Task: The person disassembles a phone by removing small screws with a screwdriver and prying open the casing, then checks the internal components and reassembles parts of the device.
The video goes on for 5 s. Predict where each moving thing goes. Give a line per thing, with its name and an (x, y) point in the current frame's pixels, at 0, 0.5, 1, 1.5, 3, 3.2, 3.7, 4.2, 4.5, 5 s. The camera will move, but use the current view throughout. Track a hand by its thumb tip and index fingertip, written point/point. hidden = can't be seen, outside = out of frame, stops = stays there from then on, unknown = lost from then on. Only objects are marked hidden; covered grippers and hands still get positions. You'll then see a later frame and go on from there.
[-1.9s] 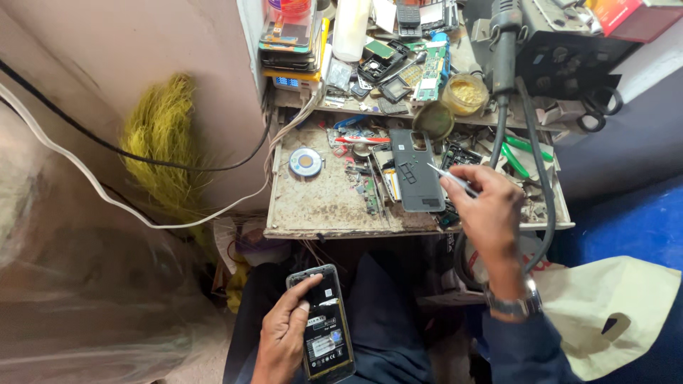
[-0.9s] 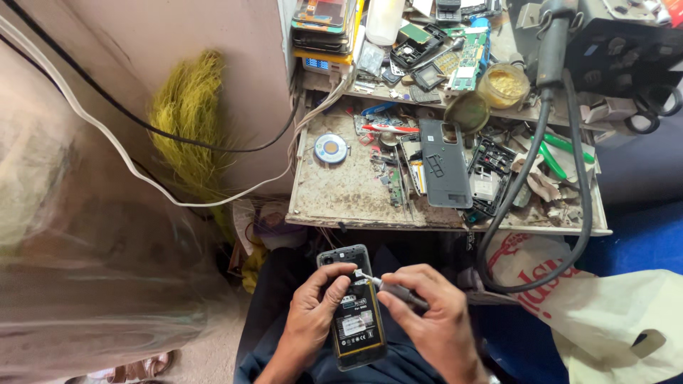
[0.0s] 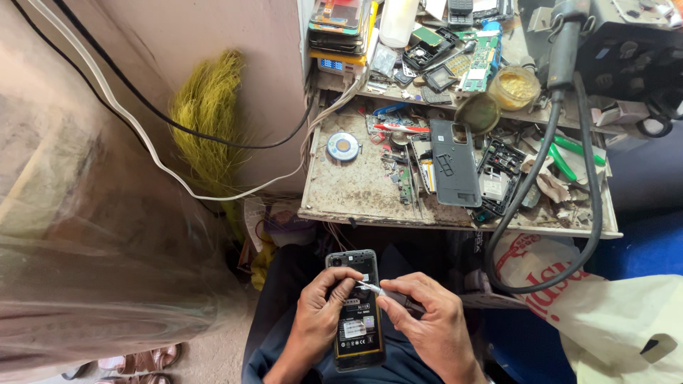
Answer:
smartphone with exposed battery: (356, 310) (354, 312) (353, 303) (350, 298) (347, 270) stops
small precision screwdriver: (390, 295) (393, 291) (384, 282) (378, 282) (378, 279) (380, 280) (372, 275) (379, 280) (374, 276) (380, 279)
left hand: (353, 282)/(361, 278) (353, 286)/(360, 274) (353, 293)/(361, 276) (352, 296)/(361, 276) (334, 305)/(358, 270) (337, 306)/(360, 271) (337, 299)/(358, 270) (337, 302)/(358, 271) (338, 302)/(359, 271) (345, 298)/(358, 271)
right hand: (382, 300)/(383, 285) (387, 295)/(388, 281) (373, 284)/(377, 269) (370, 285)/(373, 269) (368, 279)/(370, 265) (372, 279)/(372, 263) (372, 277)/(376, 261) (372, 280)/(376, 256) stops

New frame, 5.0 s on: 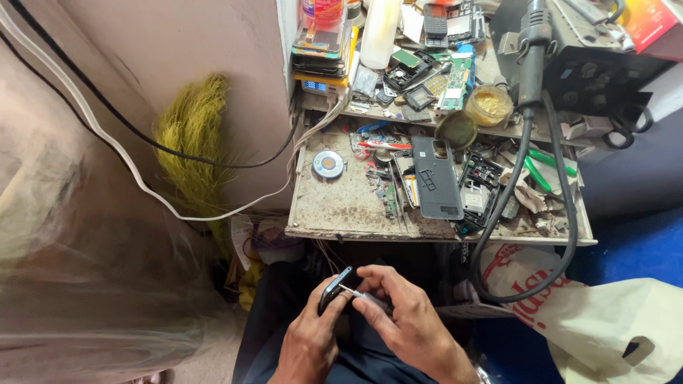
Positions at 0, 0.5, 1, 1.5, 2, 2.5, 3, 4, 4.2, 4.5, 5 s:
smartphone with exposed battery: (336, 291) (334, 292) (334, 292) (334, 293) (311, 327) (331, 317) (339, 324) (335, 330) (334, 331) (334, 330) (326, 324)
small precision screwdriver: (367, 299) (366, 298) (366, 299) (370, 294) (451, 196) (437, 224) (364, 298) (366, 300) (366, 301) (367, 304) (377, 307)
left hand: (333, 318)/(346, 290) (331, 318)/(345, 289) (328, 320)/(345, 291) (333, 314)/(344, 289) (301, 298)/(306, 286) (321, 289)/(330, 279) (333, 295)/(344, 284) (330, 296)/(342, 287) (330, 295)/(342, 291) (331, 297)/(342, 295) (327, 296)/(333, 282)
right hand: (359, 299)/(363, 272) (356, 303)/(363, 280) (353, 305)/(363, 290) (365, 296)/(372, 286) (441, 193)/(452, 186) (429, 226)/(441, 214) (357, 304)/(361, 289) (359, 307)/(362, 292) (359, 308)/(363, 295) (357, 311)/(361, 293) (367, 311)/(371, 294)

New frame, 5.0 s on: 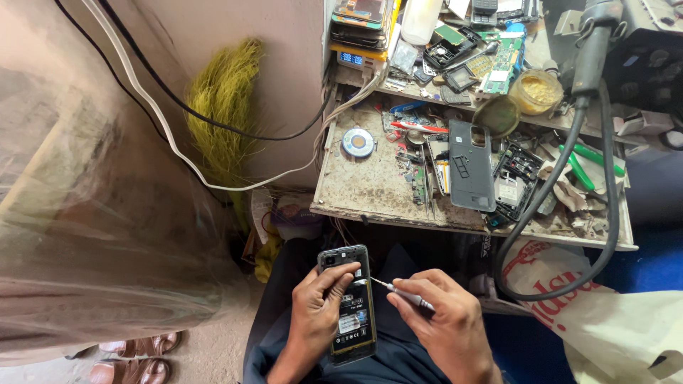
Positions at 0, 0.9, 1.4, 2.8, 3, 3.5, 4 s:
smartphone with exposed battery: (349, 305) (350, 295) (346, 293) (348, 288) (348, 287) (348, 289) (350, 308)
small precision screwdriver: (403, 293) (390, 290) (388, 292) (390, 289) (389, 288) (383, 286) (395, 287)
left hand: (351, 278)/(358, 264) (351, 292)/(361, 267) (347, 293)/(359, 269) (349, 289)/(360, 270) (350, 291)/(361, 272) (352, 288)/(361, 271) (351, 285)/(357, 273)
right hand: (393, 296)/(398, 280) (382, 295)/(388, 281) (381, 298)/(388, 278) (381, 295)/(386, 267) (379, 290)/(387, 269) (382, 287)/(387, 274) (388, 297)/(395, 280)

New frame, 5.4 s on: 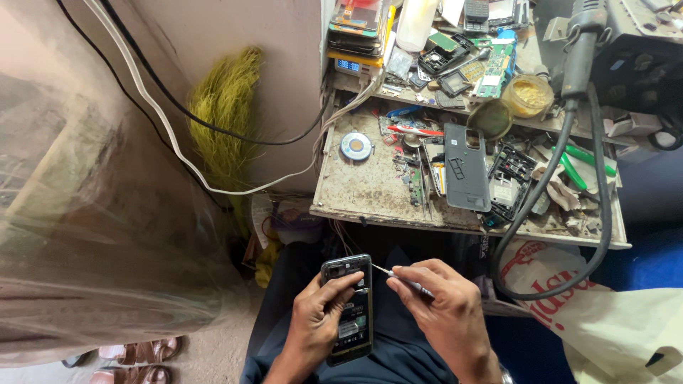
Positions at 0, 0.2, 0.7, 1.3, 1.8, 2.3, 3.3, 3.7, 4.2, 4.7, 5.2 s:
smartphone with exposed battery: (350, 309) (351, 307) (346, 289) (347, 285) (347, 281) (348, 280) (349, 280) (349, 280) (339, 319) (337, 326) (334, 323)
small precision screwdriver: (404, 281) (401, 279) (397, 279) (386, 274) (389, 274) (393, 276) (392, 276) (393, 277) (481, 222) (496, 173) (490, 174)
left hand: (352, 293)/(361, 274) (352, 295)/(363, 275) (346, 304)/(362, 274) (345, 304)/(362, 274) (342, 307)/(362, 275) (343, 304)/(363, 275) (343, 304)/(365, 275) (341, 306)/(364, 275) (342, 299)/(345, 281) (339, 328)/(342, 315) (336, 317)/(337, 302)
right hand: (393, 283)/(396, 266) (390, 282)/(394, 268) (384, 282)/(394, 269) (382, 276)/(391, 269) (383, 278)/(389, 260) (384, 279)/(390, 266) (388, 278)/(392, 255) (387, 279)/(392, 255) (466, 223)/(478, 213) (485, 173)/(494, 161) (480, 173)/(488, 163)

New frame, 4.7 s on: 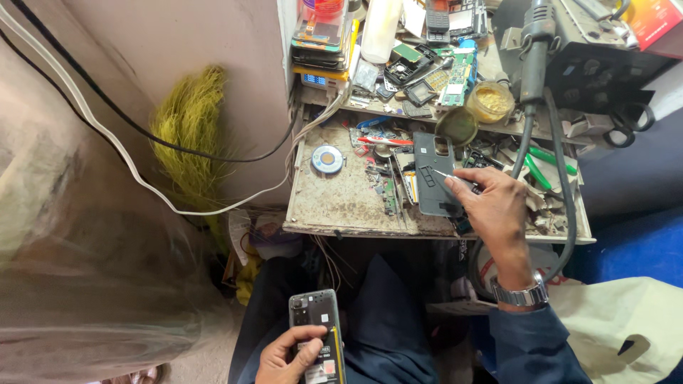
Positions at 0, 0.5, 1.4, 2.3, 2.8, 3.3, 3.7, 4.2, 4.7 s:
smartphone with exposed battery: (318, 341) (314, 339) (327, 329) (333, 329) (330, 328) (328, 324) (326, 324) (326, 321) (325, 317)
small precision screwdriver: (460, 180) (455, 182) (381, 299) (362, 306) (358, 309) (363, 312) (367, 316) (369, 294) (364, 292)
left hand: (319, 344)/(323, 330) (316, 333)/(317, 317) (333, 315)/(322, 280) (325, 304)/(338, 304) (325, 307)/(339, 302) (325, 306)/(336, 306) (327, 307)/(333, 306) (332, 314)/(333, 304) (334, 318)/(335, 305)
right hand: (450, 181)/(458, 169) (445, 181)/(453, 171) (371, 307)/(372, 290) (354, 315)/(353, 297) (358, 313)/(352, 305) (355, 317)/(355, 304) (353, 322)/(355, 303) (358, 294)/(364, 276) (354, 293)/(358, 276)

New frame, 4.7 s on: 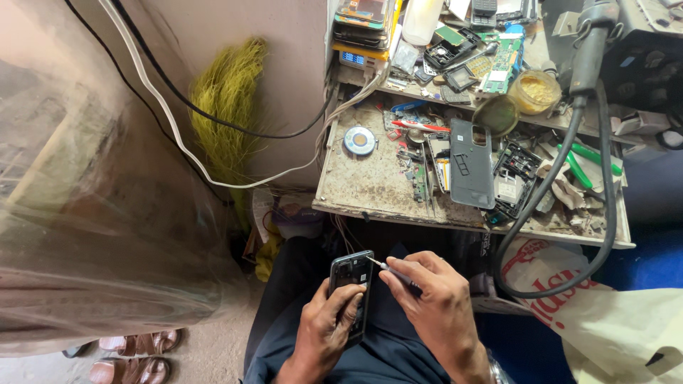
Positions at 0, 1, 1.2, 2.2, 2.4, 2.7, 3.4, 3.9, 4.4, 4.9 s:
smartphone with exposed battery: (352, 295) (350, 282) (350, 282) (351, 281) (351, 281) (351, 281) (346, 309) (350, 313) stops
small precision screwdriver: (396, 274) (395, 273) (394, 273) (389, 271) (389, 271) (390, 272) (393, 300) (381, 297) (379, 289) (377, 295)
left hand: (361, 297)/(362, 285) (356, 305)/(359, 287) (356, 304)/(357, 287) (357, 305)/(359, 289) (357, 306)/(358, 289) (356, 306)/(360, 290) (330, 277)/(341, 276) (335, 279)/(346, 279) (334, 277)/(345, 278) (341, 279)/(349, 283)
right hand: (385, 274)/(391, 257) (384, 272)/(392, 257) (384, 273)/(389, 258) (391, 269)/(396, 246) (390, 272)/(396, 246) (389, 277)/(396, 244) (385, 304)/(394, 295) (373, 305)/(381, 294) (373, 295)/(373, 282) (371, 303)/(372, 291)

